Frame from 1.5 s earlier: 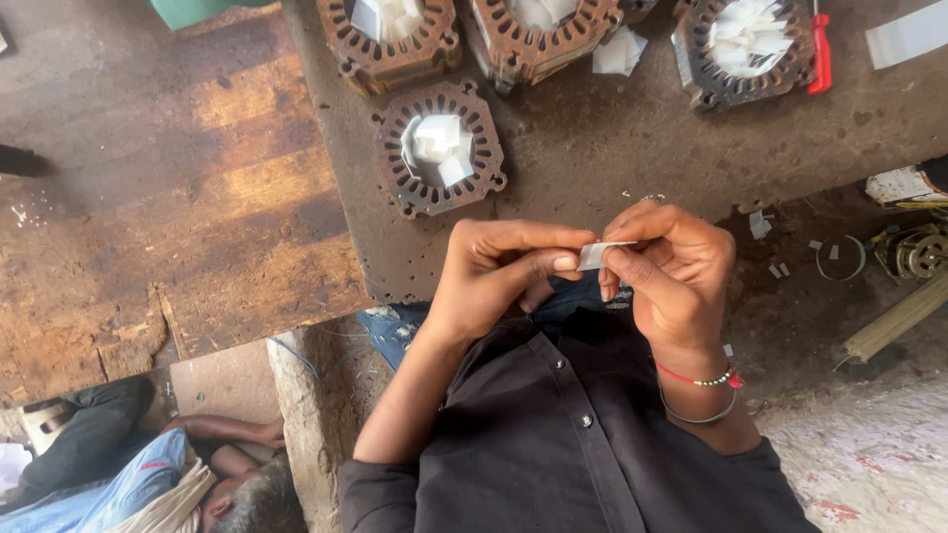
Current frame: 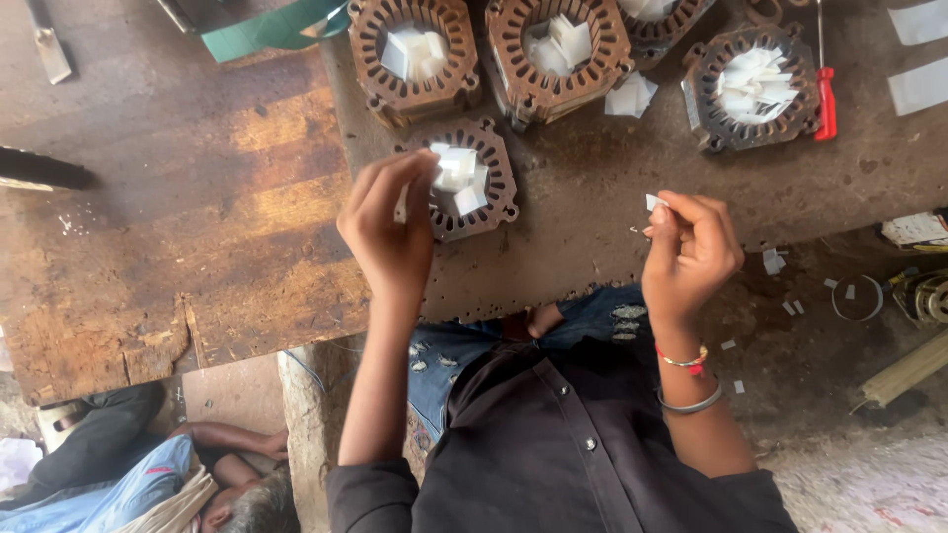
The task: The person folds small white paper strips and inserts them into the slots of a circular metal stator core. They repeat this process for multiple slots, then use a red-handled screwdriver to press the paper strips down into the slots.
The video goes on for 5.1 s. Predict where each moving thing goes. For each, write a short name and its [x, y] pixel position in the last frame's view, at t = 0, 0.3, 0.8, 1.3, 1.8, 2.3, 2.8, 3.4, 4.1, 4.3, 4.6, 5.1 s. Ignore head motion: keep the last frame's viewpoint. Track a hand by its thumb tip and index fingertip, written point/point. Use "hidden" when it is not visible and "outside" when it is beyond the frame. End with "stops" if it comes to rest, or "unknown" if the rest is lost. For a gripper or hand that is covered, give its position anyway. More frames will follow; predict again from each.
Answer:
small folded white paper piece: [653, 201] [649, 204] [661, 215] [658, 211] [636, 224] [604, 260] [609, 255] [606, 268] [591, 307] [591, 307] [584, 305] [593, 294]
white paper strip: [440, 151] [457, 170] hidden hidden hidden hidden hidden hidden hidden hidden hidden hidden
white paper strip: hidden hidden hidden [611, 181] [582, 274] [594, 261] [598, 264] [596, 278] [585, 309] [585, 308] [585, 307] [588, 299]
left hand: [420, 167]/[425, 160] [423, 193]/[449, 164] [541, 236]/[571, 183] [603, 250]/[613, 189] [557, 288]/[576, 263] [577, 263]/[582, 240] [587, 270]/[591, 240] [575, 283]/[583, 262] [573, 320]/[574, 302] [571, 316]/[571, 302] [563, 307]/[560, 296] [571, 309]/[572, 297]
right hand: [664, 203]/[665, 194] [659, 205]/[661, 198] [673, 220]/[674, 212] [669, 212]/[670, 203] [648, 226]/[650, 216] [618, 270]/[621, 259] [612, 263]/[615, 240] [606, 273]/[606, 255] [598, 301]/[600, 301] [595, 309]/[593, 304] [610, 295]/[588, 294] [598, 292]/[595, 292]

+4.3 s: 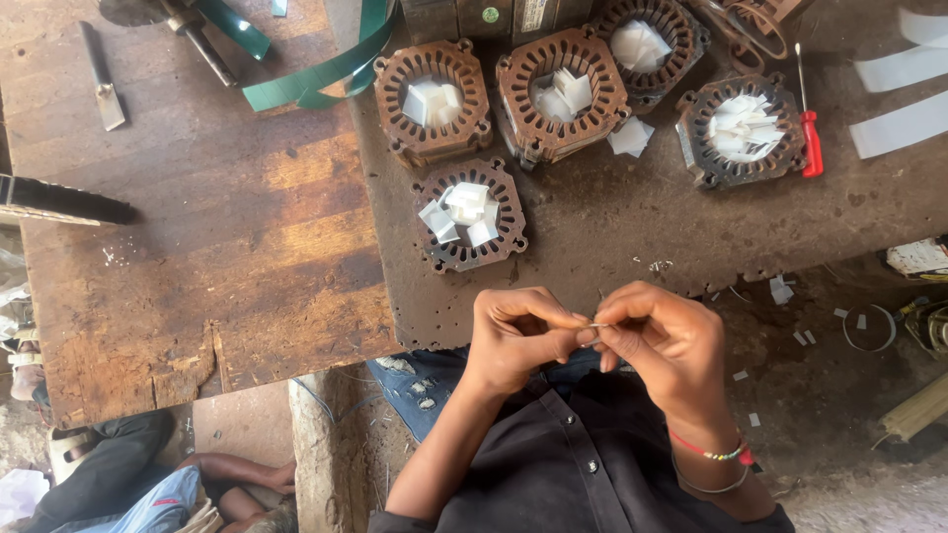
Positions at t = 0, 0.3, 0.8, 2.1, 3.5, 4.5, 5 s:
small folded white paper piece: [598, 326] [592, 324] [600, 314] [635, 240] [634, 240] [691, 249] [599, 306]
white paper strip: hidden hidden hidden hidden hidden [594, 229] [590, 311]
left hand: [580, 335]/[579, 321] [572, 326]/[569, 315] [580, 328]/[580, 317] [490, 216]/[489, 199] [509, 205]/[509, 151] [602, 300]/[588, 248] [573, 314]/[578, 298]
right hand: [603, 328]/[601, 324] [617, 315]/[595, 314] [606, 313]/[602, 313] [648, 240]/[648, 235] [643, 240]/[646, 235] [701, 252]/[706, 243] [615, 315]/[614, 308]

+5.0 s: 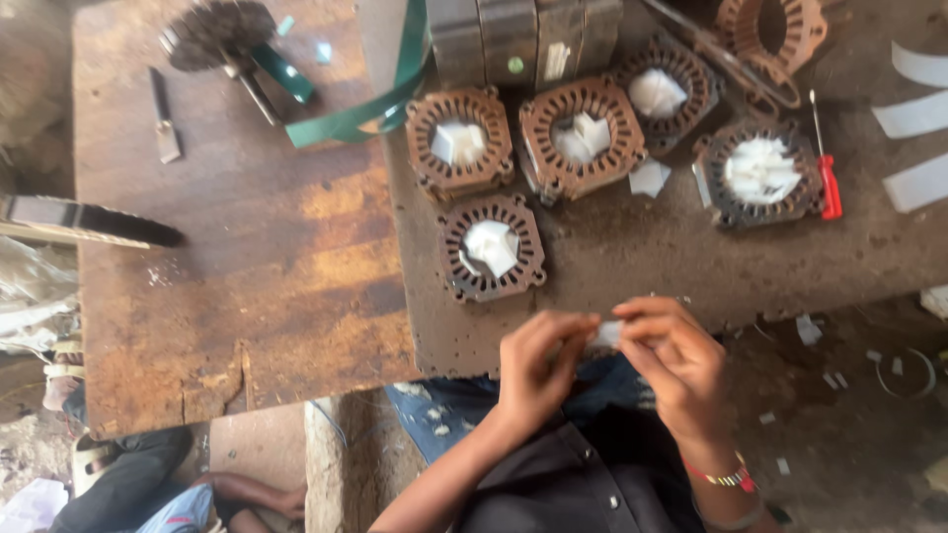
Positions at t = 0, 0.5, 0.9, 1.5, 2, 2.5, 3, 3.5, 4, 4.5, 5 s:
small folded white paper piece: [613, 330] [627, 329] [627, 328] [625, 347] [622, 354] [608, 326] [674, 283] [686, 289] [688, 293] [617, 337] [623, 335]
white paper strip: [604, 335] [616, 330] [621, 338] [622, 352] [624, 354] [600, 334] hidden hidden hidden hidden hidden
white paper strip: hidden hidden hidden hidden hidden hidden hidden [638, 193] [595, 340] [604, 341] [614, 343]
left hand: [587, 338]/[592, 322] [614, 339]/[615, 315] [609, 341]/[614, 319] [608, 357]/[612, 337] [605, 353]/[606, 336] [579, 334]/[581, 317] [471, 252]/[499, 227] [624, 256]/[627, 217] [581, 380]/[594, 350] [599, 354]/[599, 325] [598, 349]/[602, 328]
right hand: [630, 340]/[628, 333] [639, 330]/[638, 318] [632, 331]/[636, 314] [640, 342]/[640, 340] [650, 344]/[628, 338] [620, 325]/[624, 319] [673, 284]/[679, 281] [685, 289]/[695, 280] [691, 295]/[697, 291] [616, 341]/[621, 320] [625, 336]/[623, 321]

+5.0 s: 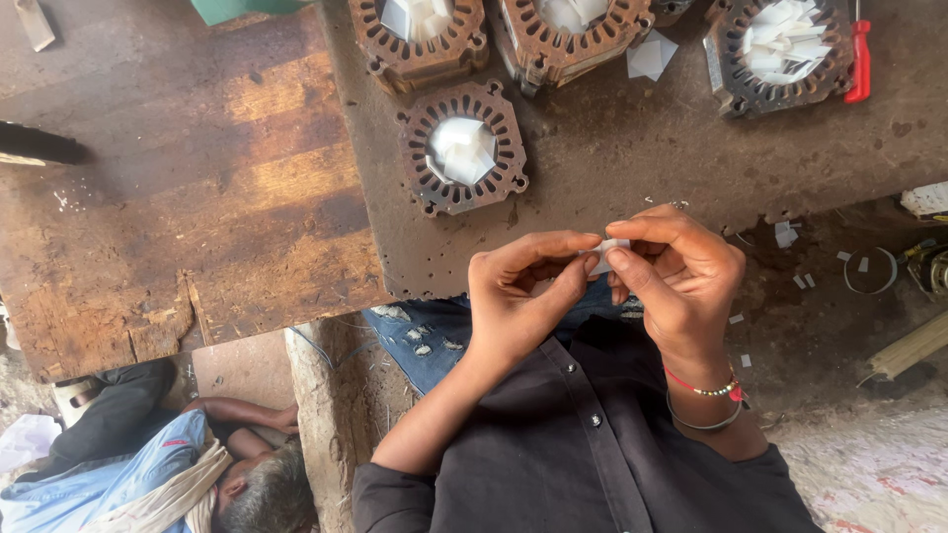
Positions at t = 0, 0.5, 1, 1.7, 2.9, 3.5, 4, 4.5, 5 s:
small folded white paper piece: [613, 246] [610, 267] [599, 264] [636, 195] [670, 187] [597, 250] [603, 260] [603, 262] [601, 274]
white paper strip: [603, 256] [604, 270] [602, 264] [552, 200] hidden hidden hidden hidden hidden
white paper strip: hidden hidden hidden hidden [589, 188] [584, 256] [597, 271] stops
left hand: [584, 263]/[589, 239] [586, 280]/[593, 253] [578, 268]/[578, 249] [515, 220]/[524, 202] [599, 260]/[583, 209] [575, 260]/[577, 235] [583, 277]/[587, 254] [581, 280]/[584, 257] [579, 278]/[588, 250]
right hand: [616, 247]/[615, 230] [619, 259]/[622, 251] [630, 252]/[605, 248] [641, 198]/[638, 193] [675, 188]/[683, 179] [598, 257]/[604, 238] [609, 260]/[610, 247] [603, 259]/[606, 245] [612, 265]/[615, 260]

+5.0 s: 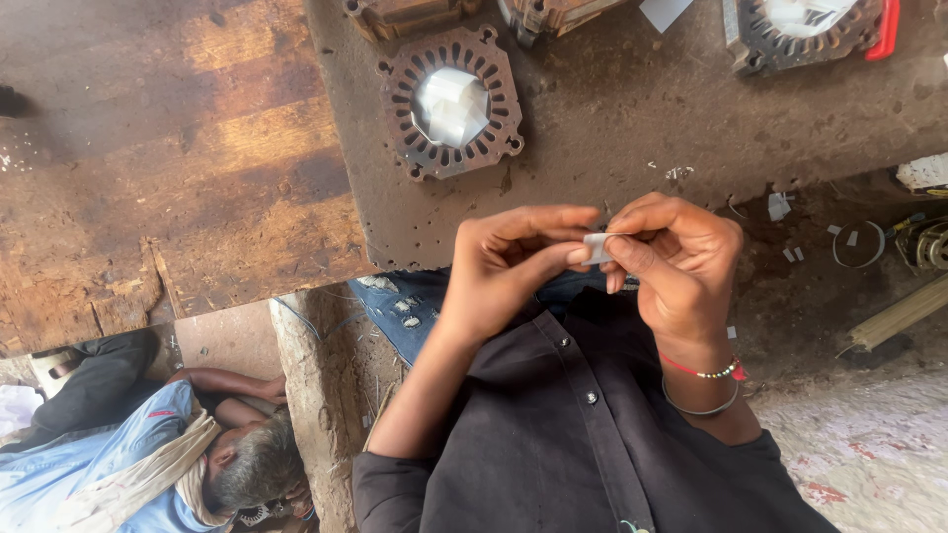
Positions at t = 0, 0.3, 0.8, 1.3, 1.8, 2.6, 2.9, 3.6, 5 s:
small folded white paper piece: [600, 246] [598, 250] [589, 250] [600, 247] [613, 175] [709, 137] [711, 140] [617, 213] [596, 244]
white paper strip: [594, 249] [597, 256] [593, 250] [591, 261] [551, 197] hidden hidden hidden hidden
white paper strip: [665, 9] [665, 9] [665, 9] [665, 9] [665, 9] [665, 9] [625, 81] [597, 220] [600, 246]
left hand: [576, 250]/[587, 220] [581, 263]/[586, 238] [571, 253]/[570, 235] [578, 266]/[581, 251] [507, 212]/[518, 192] [636, 103]/[673, 19] [639, 187]/[630, 114] [586, 242]/[582, 210] [572, 245]/[573, 227]
right hand: [613, 236]/[616, 231] [612, 241]/[615, 239] [621, 236]/[595, 234] [602, 244]/[599, 244] [626, 182]/[624, 179] [714, 141]/[721, 131] [716, 140]/[725, 130] [610, 225]/[620, 198] [636, 232]/[602, 230]

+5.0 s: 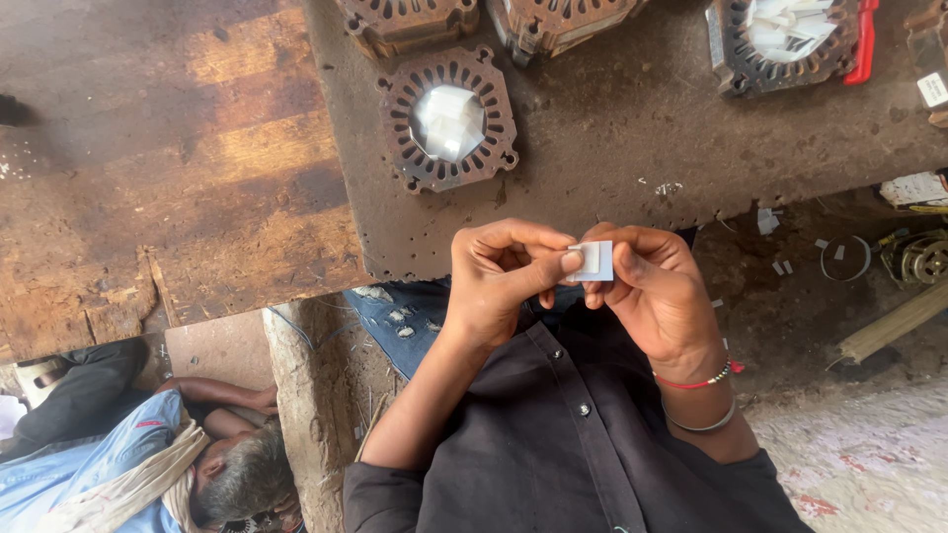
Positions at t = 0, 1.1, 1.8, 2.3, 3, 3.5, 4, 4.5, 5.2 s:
small folded white paper piece: [588, 259] [658, 138] [656, 130] [655, 141] [659, 131] [638, 55] stops
white paper strip: [592, 261] [454, 91] hidden hidden hidden hidden hidden hidden hidden
left hand: [565, 260]/[566, 242] [426, 133]/[452, 109] [456, 120]/[467, 75] [490, 113]/[475, 64] [505, 105]/[473, 74] [510, 107]/[478, 100] [511, 102]/[471, 111] [510, 89]/[463, 136] outside/[445, 69]
right hand: [627, 248]/[594, 245] [657, 142]/[663, 134] [664, 135]/[669, 132] [656, 139]/[681, 116] [645, 134]/[658, 117] [664, 29]/[680, 7] [663, 100]/[668, 84] [665, 90]/[661, 92] [647, 92]/[648, 96]

